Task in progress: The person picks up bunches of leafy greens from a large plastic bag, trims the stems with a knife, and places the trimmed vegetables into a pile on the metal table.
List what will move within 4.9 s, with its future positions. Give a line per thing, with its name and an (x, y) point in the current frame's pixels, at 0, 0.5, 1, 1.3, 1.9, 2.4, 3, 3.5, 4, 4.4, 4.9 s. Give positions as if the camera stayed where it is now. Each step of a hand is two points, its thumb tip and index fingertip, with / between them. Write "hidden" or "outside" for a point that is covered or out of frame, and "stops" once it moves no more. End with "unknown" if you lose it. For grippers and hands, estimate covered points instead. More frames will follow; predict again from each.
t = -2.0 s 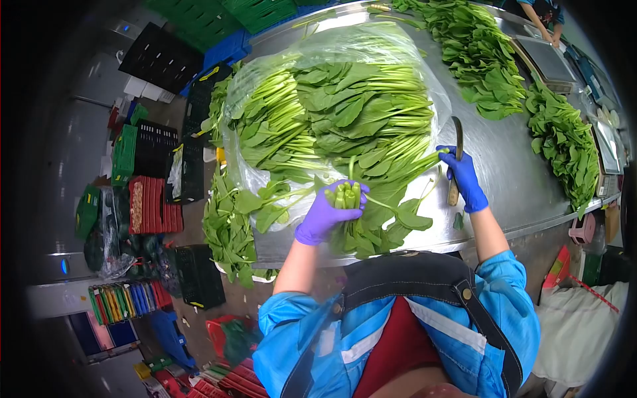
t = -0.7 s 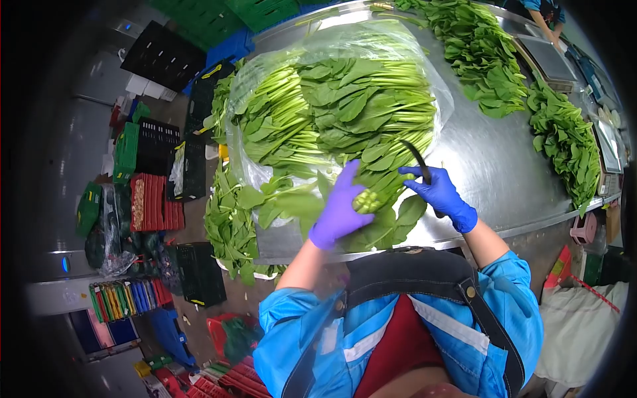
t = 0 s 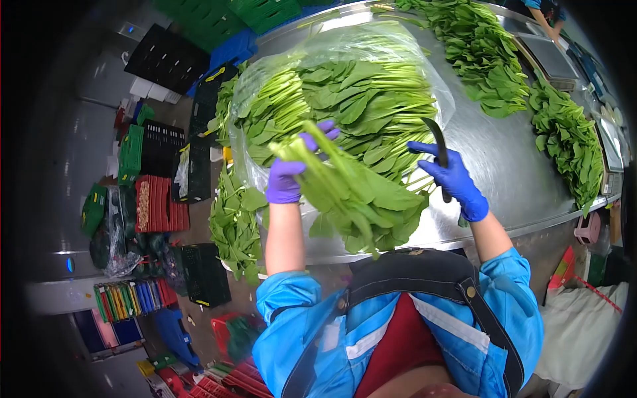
curved knife with wooden handle: (443, 159) (451, 140) (501, 129) (520, 125) (478, 146) (438, 122) (457, 147) (416, 190) (440, 128) (430, 160) (433, 175)
bunch of leafy greens: (350, 191) (446, 159) (502, 123) (502, 125) (504, 130) stops
bunch of leafy greens: hidden hidden hidden hidden hidden (384, 165) (384, 166) (382, 200) (367, 206) (368, 175) (380, 198)
loose leaf trimmings: (383, 234) (383, 234) (400, 214) (362, 213) (269, 199) (246, 204) (246, 204) hidden hidden hidden hidden
left hand: (301, 168)/(317, 142) (435, 106)/(435, 100) (442, 179)/(441, 160) (433, 228)/(445, 194) (279, 217)/(280, 210) (390, 156)/(396, 146) (404, 156)/(409, 144) (404, 199)/(400, 185) (393, 201)/(389, 189) (396, 172)/(396, 151) (402, 186)/(395, 171)
right hand: (418, 167)/(414, 144) (428, 168)/(429, 144) (513, 116)/(510, 116) (511, 120)/(524, 120) (463, 144)/(462, 135) (432, 124)/(431, 113) (441, 145)/(438, 135) (410, 193)/(405, 177) (431, 132)/(436, 117) (419, 163)/(421, 153) (425, 176)/(419, 161)

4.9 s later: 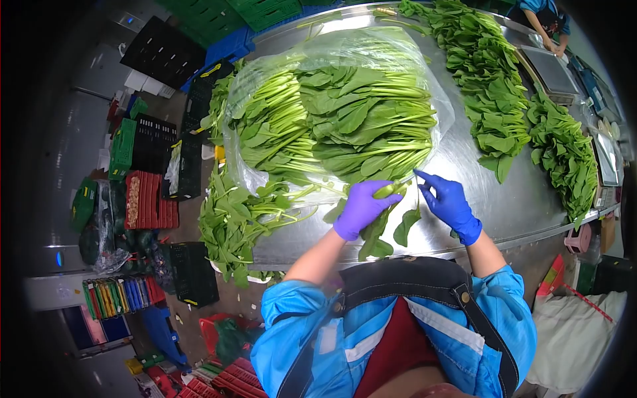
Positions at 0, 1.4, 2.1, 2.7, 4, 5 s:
curved knife with wooden handle: (430, 189) (408, 196) (437, 185) (437, 154) (411, 193) (433, 183)
bunch of leafy greens: (376, 210) (380, 223) (337, 195) (362, 224) (364, 227) (378, 219)
left hand: (399, 199)/(392, 183) (404, 204)/(398, 190) (359, 193)/(346, 174) (374, 197)/(378, 199) (389, 216)/(382, 204) (400, 210)/(399, 193)
right hand: (422, 190)/(417, 174) (411, 196)/(397, 177) (411, 193)/(409, 186) (426, 154)/(432, 135) (396, 209)/(392, 196) (415, 191)/(417, 175)

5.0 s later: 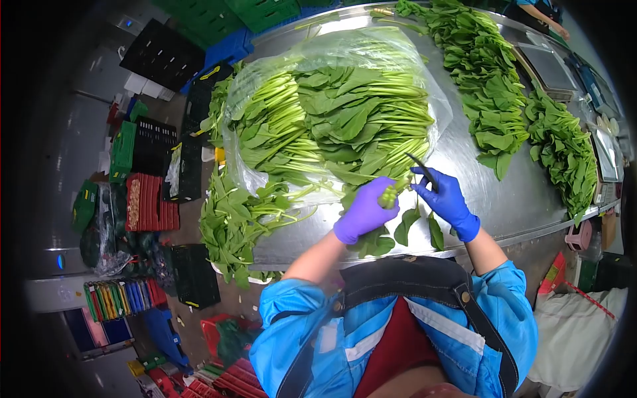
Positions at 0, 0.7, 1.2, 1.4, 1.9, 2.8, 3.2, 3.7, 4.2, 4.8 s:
curved knife with wooden handle: (431, 180) (417, 181) (413, 179) (431, 147) (443, 154) (412, 185) (426, 182) (414, 162) (445, 174) (413, 196)
bunch of leafy greens: (376, 217) (377, 221) (378, 218) (369, 220) (364, 208) (369, 223) (356, 229) (360, 221) (365, 209) (368, 219)
left hand: (398, 207)/(397, 190) (387, 206)/(385, 191) (395, 199)/(387, 190) (382, 197)/(380, 190) (377, 189)/(372, 178) (390, 204)/(385, 196) (379, 214)/(383, 206) (379, 202)/(379, 194) (368, 192)/(368, 179) (385, 197)/(389, 189)
right hand: (413, 188)/(415, 172) (396, 192)/(394, 185) (393, 181)/(391, 184) (411, 139)/(408, 139) (423, 155)/(419, 148) (393, 195)/(388, 176) (417, 193)/(409, 187) (396, 159)/(394, 164) (426, 175)/(426, 174) (401, 201)/(399, 186)

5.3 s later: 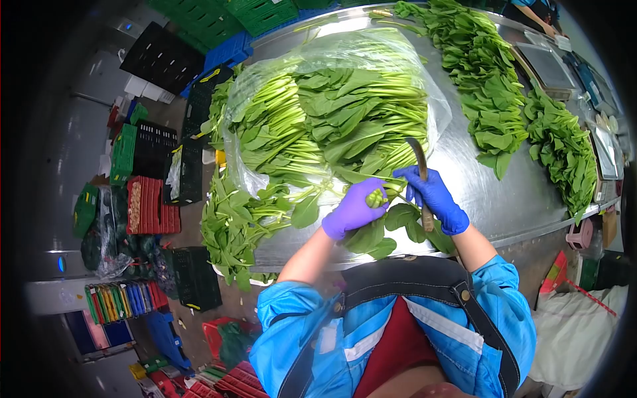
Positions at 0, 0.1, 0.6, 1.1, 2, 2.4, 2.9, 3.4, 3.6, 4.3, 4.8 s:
curved knife with wooden handle: (424, 181) (422, 180) (410, 189) (410, 190) (435, 159) (424, 188) (425, 193) (460, 171) (474, 162) (514, 136) (437, 122)
bunch of leafy greens: (370, 220) (368, 220) (364, 219) (368, 220) (362, 213) (378, 217) (354, 209) (410, 185) (441, 184) (503, 166) (508, 170)
loose leaf trimmings: (416, 225) (416, 225) (416, 225) (416, 225) (416, 225) (416, 225) (416, 225) (416, 225) (416, 225) (392, 222) (253, 213)
left hand: (388, 208)/(389, 186) (383, 205)/(382, 190) (378, 206)/(377, 198) (374, 198)/(367, 182) (373, 197)/(369, 183) (401, 206)/(394, 187) (357, 189)/(349, 172) (392, 131)/(394, 124) (429, 131)/(433, 125) (403, 234)/(408, 218) (278, 223)/(278, 218)
right hand: (404, 177)/(398, 176) (406, 176)/(403, 169) (405, 190)/(401, 178) (391, 199)/(389, 189) (422, 167)/(425, 162) (415, 191)/(410, 172) (421, 200)/(423, 194) (400, 185)/(403, 143) (435, 178)/(435, 157) (503, 135)/(520, 127) (422, 116)/(422, 109)

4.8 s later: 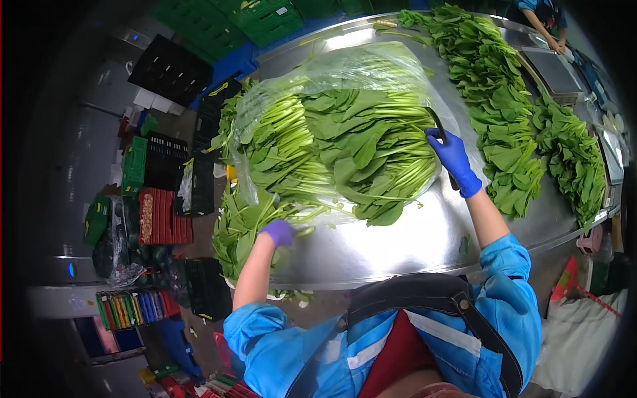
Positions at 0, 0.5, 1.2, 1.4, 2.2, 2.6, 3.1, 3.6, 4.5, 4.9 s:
curved knife with wooden handle: (445, 142) (448, 69) (485, 127) (491, 141) (462, 224) (455, 217) (446, 224) (435, 258) (433, 237) (441, 246)
loose leaf trimmings: (264, 234) (263, 247) stops
large handful of leafy greens: (373, 111) (373, 111) (370, 98) (368, 123) (382, 227) (387, 269) stops
small bunch of leafy greens: hidden hidden hidden hidden hidden (399, 226) (389, 240) (393, 262) (396, 245) (392, 251)
left hand: (289, 243)/(289, 238) (384, 134)/(383, 95) (350, 101)/(361, 86) (350, 134)/(360, 116) (413, 229)/(411, 206) (423, 227)/(418, 211) (411, 238)/(409, 226) (417, 266)/(414, 256) (419, 247)/(420, 232) (414, 254)/(416, 239)
right hand: (430, 137)/(429, 128) (439, 76)/(450, 55) (472, 119)/(472, 108) (478, 136)/(475, 126) (453, 219)/(446, 210) (443, 218)/(439, 198) (447, 226)/(439, 216) (426, 263)/(420, 251) (433, 239)/(427, 224) (429, 247)/(424, 230)

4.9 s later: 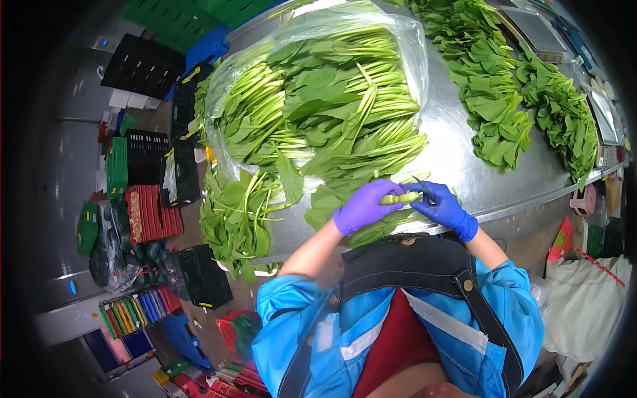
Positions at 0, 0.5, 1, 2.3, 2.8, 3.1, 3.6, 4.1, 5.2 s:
curved knife with wooden handle: (429, 197) (436, 203) (442, 180) (434, 188) (412, 195) (427, 177) (422, 188) (413, 194) (416, 195)
small bunch of leafy greens: (376, 206) (356, 212) (387, 200) (374, 202) (371, 205) (380, 204) (372, 205) (366, 202) (372, 214)
left hand: (400, 207)/(402, 192) (380, 215)/(382, 203) (409, 197)/(406, 190) (399, 199)/(395, 181) (392, 206)/(392, 193) (403, 203)/(402, 187) (395, 214)/(393, 196) (391, 205)/(387, 187) (397, 215)/(399, 198)
right hand: (416, 200)/(409, 181) (422, 207)/(425, 205) (427, 186)/(423, 178) (422, 189)/(418, 176) (398, 204)/(398, 191) (412, 179)/(401, 179) (401, 197)/(396, 187) (395, 203)/(393, 187) (398, 206)/(397, 194)

